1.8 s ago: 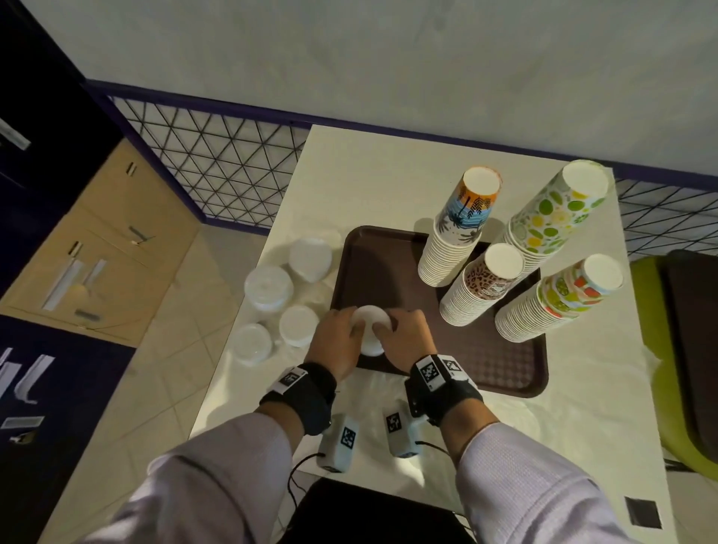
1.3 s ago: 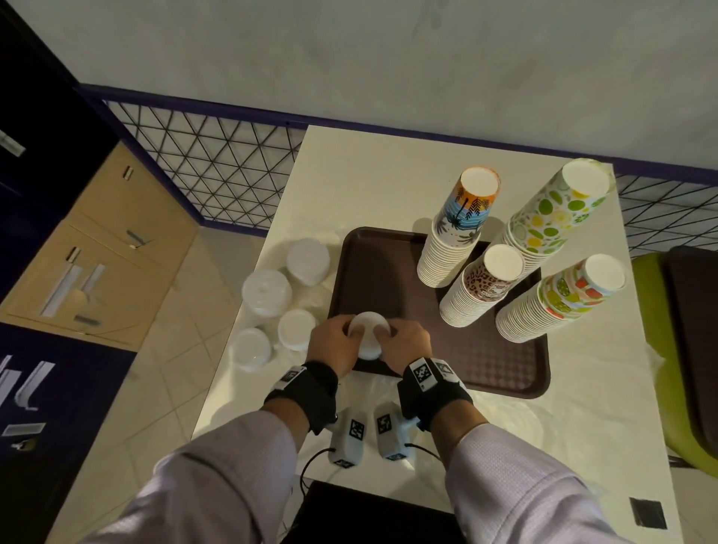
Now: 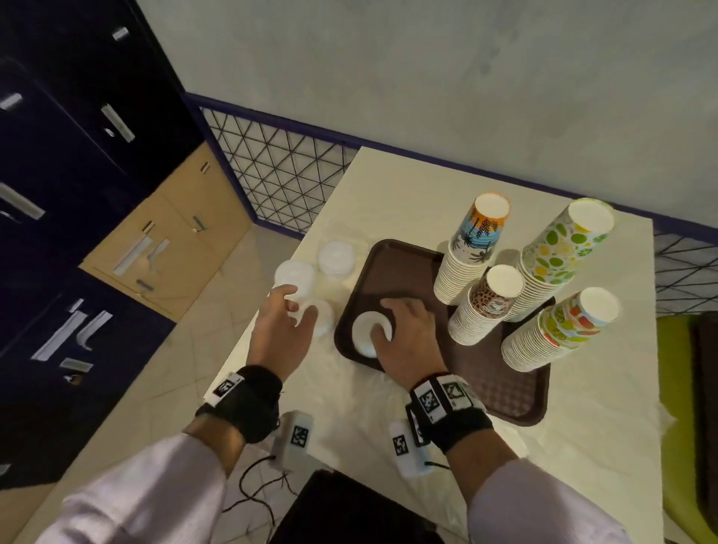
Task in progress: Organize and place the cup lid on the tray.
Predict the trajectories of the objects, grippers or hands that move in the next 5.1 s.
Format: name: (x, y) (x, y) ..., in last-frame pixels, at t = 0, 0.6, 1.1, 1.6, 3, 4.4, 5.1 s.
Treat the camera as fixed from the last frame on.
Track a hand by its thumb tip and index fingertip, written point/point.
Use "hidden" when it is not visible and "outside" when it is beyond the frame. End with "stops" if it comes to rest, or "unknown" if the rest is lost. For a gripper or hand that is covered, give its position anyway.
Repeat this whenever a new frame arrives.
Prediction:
small stack of white cup lids: (272, 322) (273, 323) (277, 323) (278, 328) (298, 313) (436, 366) (481, 370)
small stack of white cup lids: (319, 316) (309, 315) (313, 319) (315, 323) (340, 326) (467, 373) hidden
left hand: (312, 307)/(298, 288) (283, 340)/(265, 308) (288, 341)/(269, 303) (290, 345)/(271, 307) (310, 334)/(305, 298) (460, 387)/(435, 344) (481, 365)/(481, 352)
right hand: (376, 327)/(381, 305) (299, 328)/(315, 303) (299, 331)/(318, 291) (299, 338)/(316, 305) (306, 341)/(335, 301) (452, 391)/(492, 353) (499, 371)/(493, 359)

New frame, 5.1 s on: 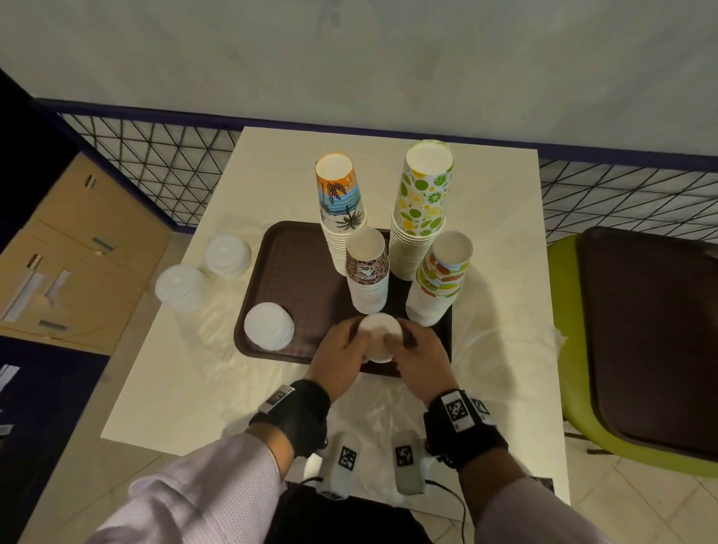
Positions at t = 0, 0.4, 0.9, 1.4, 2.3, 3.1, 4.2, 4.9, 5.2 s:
small stack of white cup lids: (379, 337) (380, 339) (381, 341) (396, 344) (402, 341) (396, 338) stops
wide stack of white cup lids: (182, 287) (182, 287) (182, 287) (182, 287) (182, 287) (181, 288) (197, 298) (196, 292) (191, 290)
left hand: (370, 333)/(372, 319) (368, 327)/(374, 333) (372, 331)/(377, 333) (386, 336)/(389, 335) (293, 330)/(299, 348) (145, 278)/(139, 275) (179, 289)/(172, 292) (170, 271)/(187, 281) (163, 266)/(182, 274)
right hand: (385, 336)/(387, 324) (396, 331)/(396, 327) (399, 331)/(399, 329) (414, 332)/(412, 327) (390, 365)/(387, 364) (175, 273)/(200, 268) (185, 282)/(208, 285) (189, 268)/(211, 274) (187, 272)/(203, 265)

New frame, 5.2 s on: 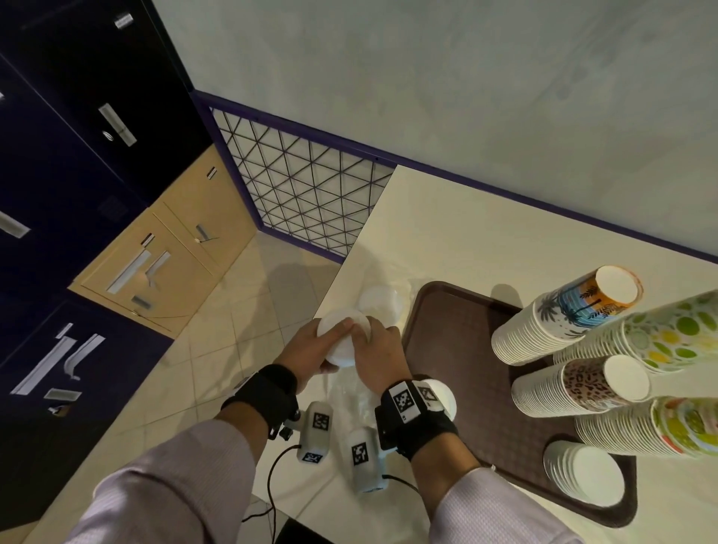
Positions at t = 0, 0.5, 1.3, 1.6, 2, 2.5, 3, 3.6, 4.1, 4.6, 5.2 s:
small stack of white cup lids: (589, 473) (589, 473) (589, 473) (589, 473) (589, 473) (589, 473) (589, 473) (589, 473) (589, 473) (592, 476) (576, 459)
wide stack of white cup lids: (342, 337) (324, 333) (313, 340) (314, 339) (321, 345) (347, 377) (378, 391) (373, 394) (380, 397) (461, 438) (534, 471)
stack of white cup lids: (380, 303) (378, 308) (368, 303) (368, 304) (386, 287) (512, 460) (485, 428) (471, 419) (473, 420) (490, 430) (490, 430)
left hand: (349, 319)/(344, 321) (325, 315)/(324, 315) (314, 322)/(311, 321) (316, 321)/(311, 321) (323, 332)/(318, 323) (354, 362)/(350, 349) (385, 380)/(377, 361) (380, 383)/(371, 364) (388, 387)/(377, 365) (473, 437)/(456, 403) (553, 474)/(508, 437)
right hand: (362, 326)/(368, 317) (394, 291)/(400, 281) (358, 308)/(387, 292) (358, 303)/(382, 292) (385, 270)/(397, 265) (537, 455)/(537, 430) (498, 432)/(512, 419) (482, 422)/(486, 410) (493, 424)/(502, 411) (595, 519)/(590, 488) (584, 499)/(589, 457)

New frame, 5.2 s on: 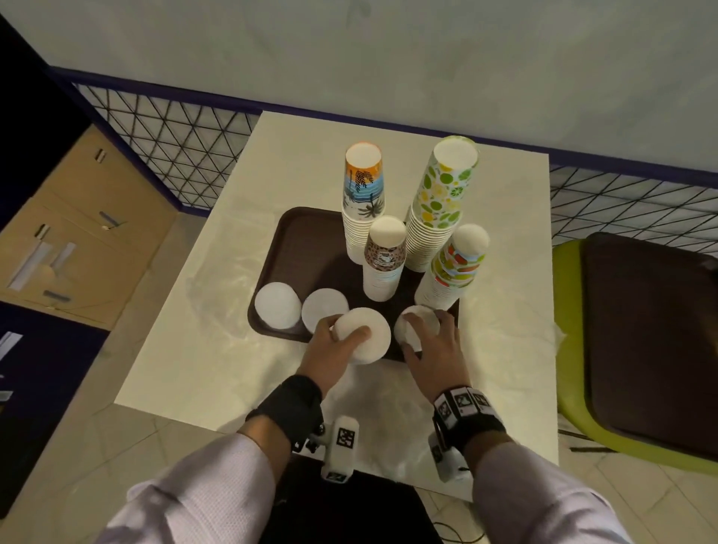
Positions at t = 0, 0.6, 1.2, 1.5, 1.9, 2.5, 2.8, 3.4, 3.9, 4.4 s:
small stack of white cup lids: (416, 326) (430, 331) (430, 332) (430, 332) (431, 332) (431, 332) (432, 333) stops
wide stack of white cup lids: (362, 334) (380, 331) (379, 325) stops
left hand: (365, 328)/(342, 314) (390, 322)/(359, 318) (387, 315)/(358, 320) (380, 321)/(370, 335) (379, 319)/(368, 334) (390, 329)/(367, 328) (397, 349)/(394, 313) (396, 350)/(406, 322) (398, 339)/(392, 302) (397, 253)/(375, 202)
right hand: (406, 348)/(408, 316) (418, 354)/(420, 323) (421, 355)/(422, 324) (422, 355)/(422, 324) (421, 355)/(422, 324) (422, 359)/(424, 323) (423, 357)/(422, 323) (421, 351)/(425, 321) (429, 353)/(438, 317) (470, 258)/(505, 202)

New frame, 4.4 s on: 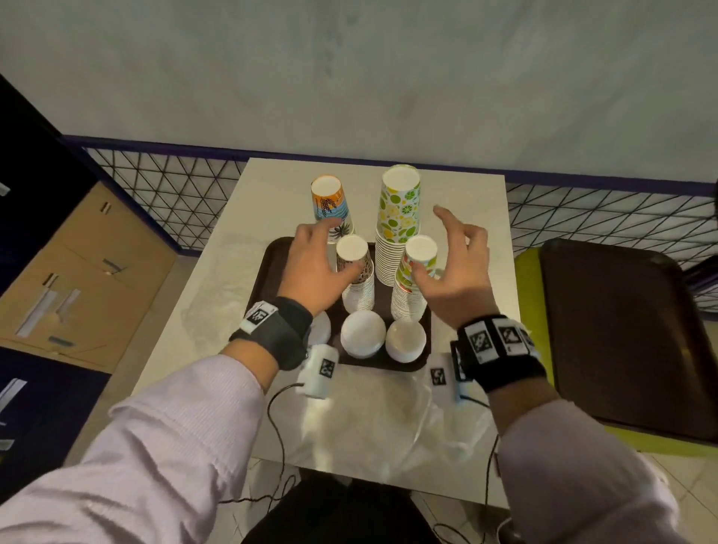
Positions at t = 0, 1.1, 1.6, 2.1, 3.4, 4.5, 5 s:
leopard-print paper cup stack: (356, 273) (349, 276) (328, 275) (303, 266) (284, 250) (269, 227) (269, 227)
colorful striped paper cup stack: (414, 277) (405, 275) (385, 270) (367, 265) (297, 253) (289, 250) (272, 240)
blue and orange palm-print cup stack: (330, 207) (330, 207) (330, 207) (330, 207) (330, 207) (326, 215) (336, 226)
left hand: (358, 264)/(337, 223) (354, 272)/(340, 233) (328, 269)/(323, 231) (298, 263)/(292, 225) (296, 236)/(279, 189) (316, 258)/(319, 223) (305, 255)/(308, 222)
right hand: (417, 262)/(440, 213) (401, 265)/(413, 218) (382, 257)/(389, 225) (367, 251)/(373, 222) (333, 235)/(334, 196) (309, 181)/(308, 171) (330, 209)/(333, 180)

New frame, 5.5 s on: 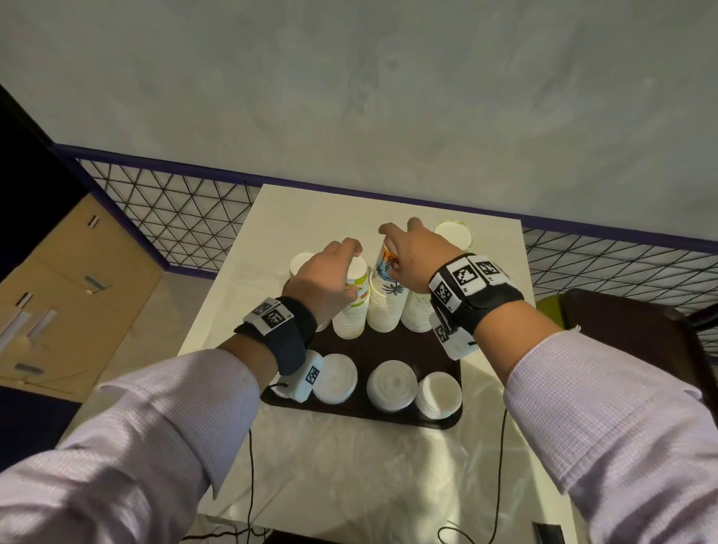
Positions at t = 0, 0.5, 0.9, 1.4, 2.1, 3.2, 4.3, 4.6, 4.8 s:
leopard-print paper cup stack: (300, 266) (300, 266) (300, 266) (300, 266) (316, 295) (300, 285) (305, 303) stops
colorful striped paper cup stack: (352, 298) (396, 274) (396, 274) (396, 274) (396, 274) (311, 278) (337, 288) (340, 292) (341, 293)
blue and orange palm-print cup stack: (389, 285) (397, 284) (397, 286) (405, 281) (399, 254) (399, 254) (386, 289) stops
green citrus-print paper cup stack: (434, 276) (437, 277) (447, 282) (453, 283) (454, 268) stops
left hand: (353, 289)/(357, 254) (418, 275)/(413, 212) (409, 277)/(414, 242) (412, 279)/(422, 245) (313, 307)/(330, 247) (303, 282)/(318, 240) (355, 273)/(357, 242) (357, 276)/(362, 243) (359, 277)/(364, 240)
right hand: (393, 273)/(386, 233) (427, 275)/(446, 217) (440, 272)/(450, 223) (447, 273)/(454, 227) (376, 288)/(371, 246) (331, 279)/(343, 239) (383, 274)/(388, 246) stops

